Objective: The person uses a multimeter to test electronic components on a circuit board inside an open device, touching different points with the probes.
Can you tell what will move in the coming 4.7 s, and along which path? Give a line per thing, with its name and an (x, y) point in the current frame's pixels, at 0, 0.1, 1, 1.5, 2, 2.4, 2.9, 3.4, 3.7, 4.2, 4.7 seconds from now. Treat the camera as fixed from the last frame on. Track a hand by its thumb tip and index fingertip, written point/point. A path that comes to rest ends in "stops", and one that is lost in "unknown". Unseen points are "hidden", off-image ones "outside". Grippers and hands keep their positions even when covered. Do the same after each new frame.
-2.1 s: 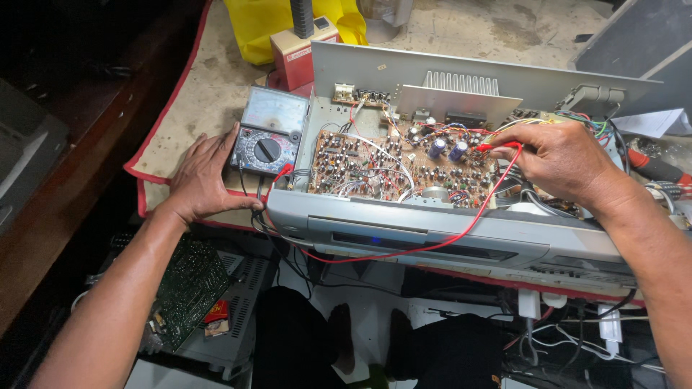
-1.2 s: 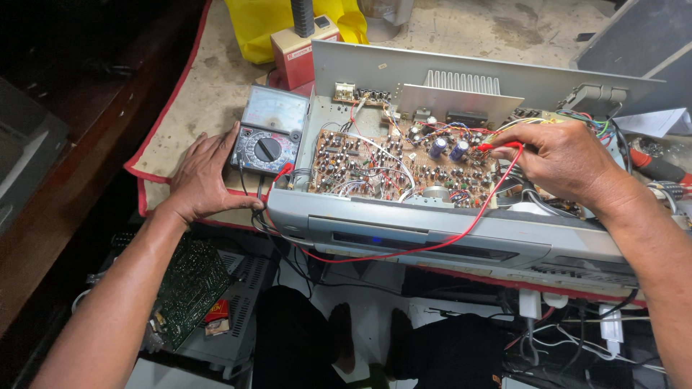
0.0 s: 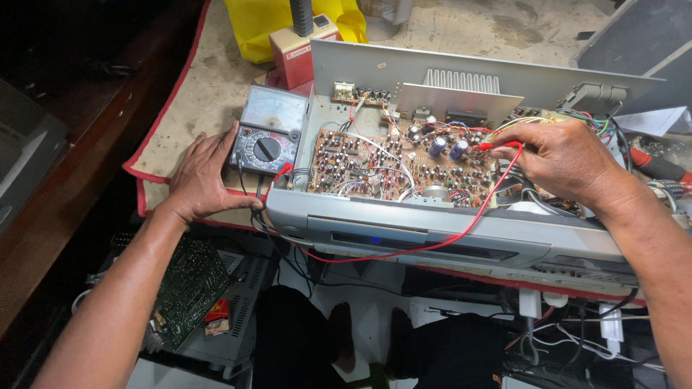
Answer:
red test probe: (494, 146) (494, 146) (504, 136) (525, 127) (546, 124) (543, 60) (471, 55) (458, 57) (467, 83) (471, 88) (472, 90)
right hand: (496, 152)/(491, 144) (496, 152)/(490, 144) (501, 139)/(504, 134) (516, 127)/(522, 126) (532, 117)/(535, 122) (533, 82)/(528, 74) (471, 72)/(474, 78) (452, 78)/(455, 75) (452, 78)/(464, 88) (448, 82)/(473, 98) (447, 84)/(469, 97)

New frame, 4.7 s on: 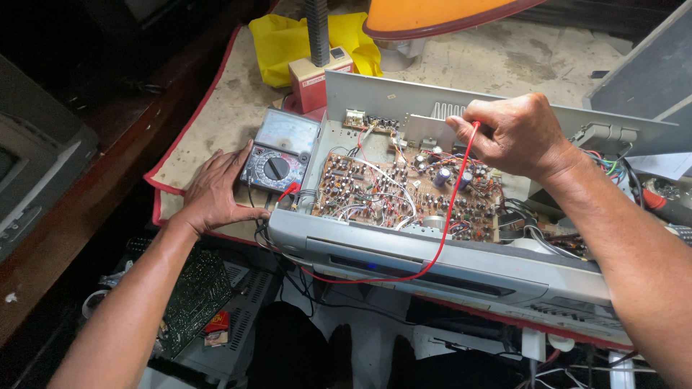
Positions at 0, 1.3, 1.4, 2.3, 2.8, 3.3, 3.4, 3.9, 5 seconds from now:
red test probe: (476, 125) (480, 121) (480, 121) (480, 121) (481, 121) (481, 122) (480, 122) (426, 165) (422, 173)
right hand: (451, 119)/(473, 132) (456, 118)/(475, 132) (456, 118)/(475, 132) (455, 120)/(477, 131) (455, 119)/(478, 131) (456, 121)/(479, 135) (455, 121)/(482, 137) (428, 159)/(431, 168) (424, 173)/(426, 180)

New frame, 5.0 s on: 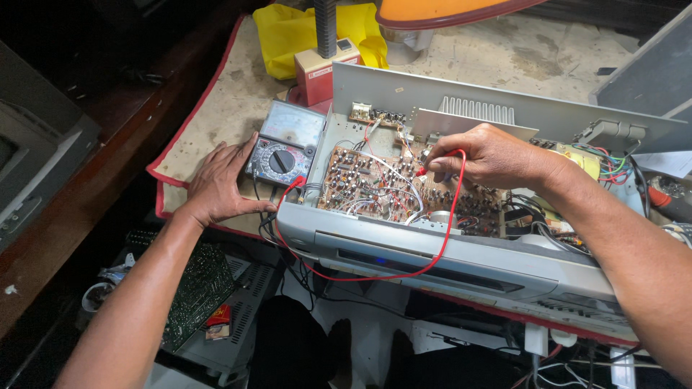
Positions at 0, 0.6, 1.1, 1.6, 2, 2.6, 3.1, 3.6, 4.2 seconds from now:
right hand: (433, 168)/(433, 175) (432, 167)/(434, 176) (437, 153)/(442, 160) stops

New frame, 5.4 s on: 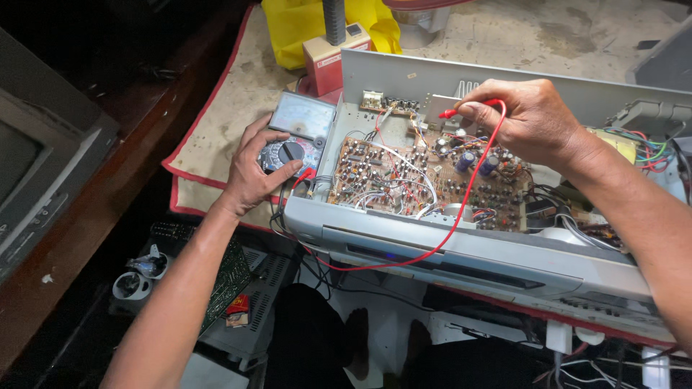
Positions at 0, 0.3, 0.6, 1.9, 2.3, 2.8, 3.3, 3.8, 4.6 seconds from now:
red test probe: (458, 110) (457, 113) (455, 113) (452, 124) (451, 126) (454, 129) (441, 134) stops
right hand: (464, 109)/(460, 111) (463, 114)/(457, 111) (463, 113)/(458, 112) (459, 124)/(456, 125) (461, 125)/(457, 125) (458, 130)/(458, 126) (447, 143)/(439, 135) (451, 142)/(443, 136) (446, 144)/(440, 140)

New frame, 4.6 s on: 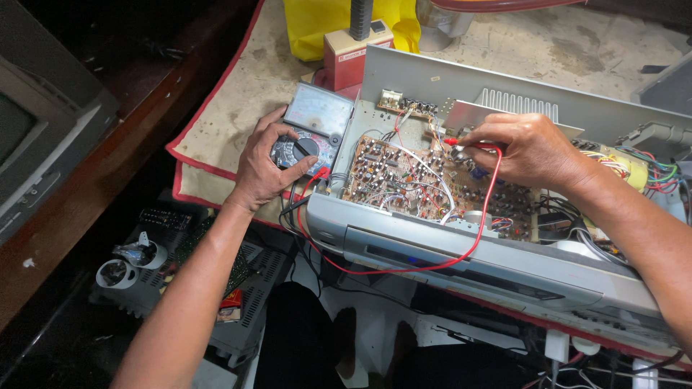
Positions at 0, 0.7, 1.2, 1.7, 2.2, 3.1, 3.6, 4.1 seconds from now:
red test probe: (462, 143) (453, 142) (452, 141) (469, 135) (479, 125) (480, 133) (481, 134) (468, 139)
right hand: (467, 150)/(462, 146) (462, 154)/(453, 144) (462, 150)/(455, 144) (476, 138)/(470, 136) (487, 132)/(476, 127) (482, 139)/(475, 136) (481, 139)/(479, 136) (472, 147)/(469, 143)

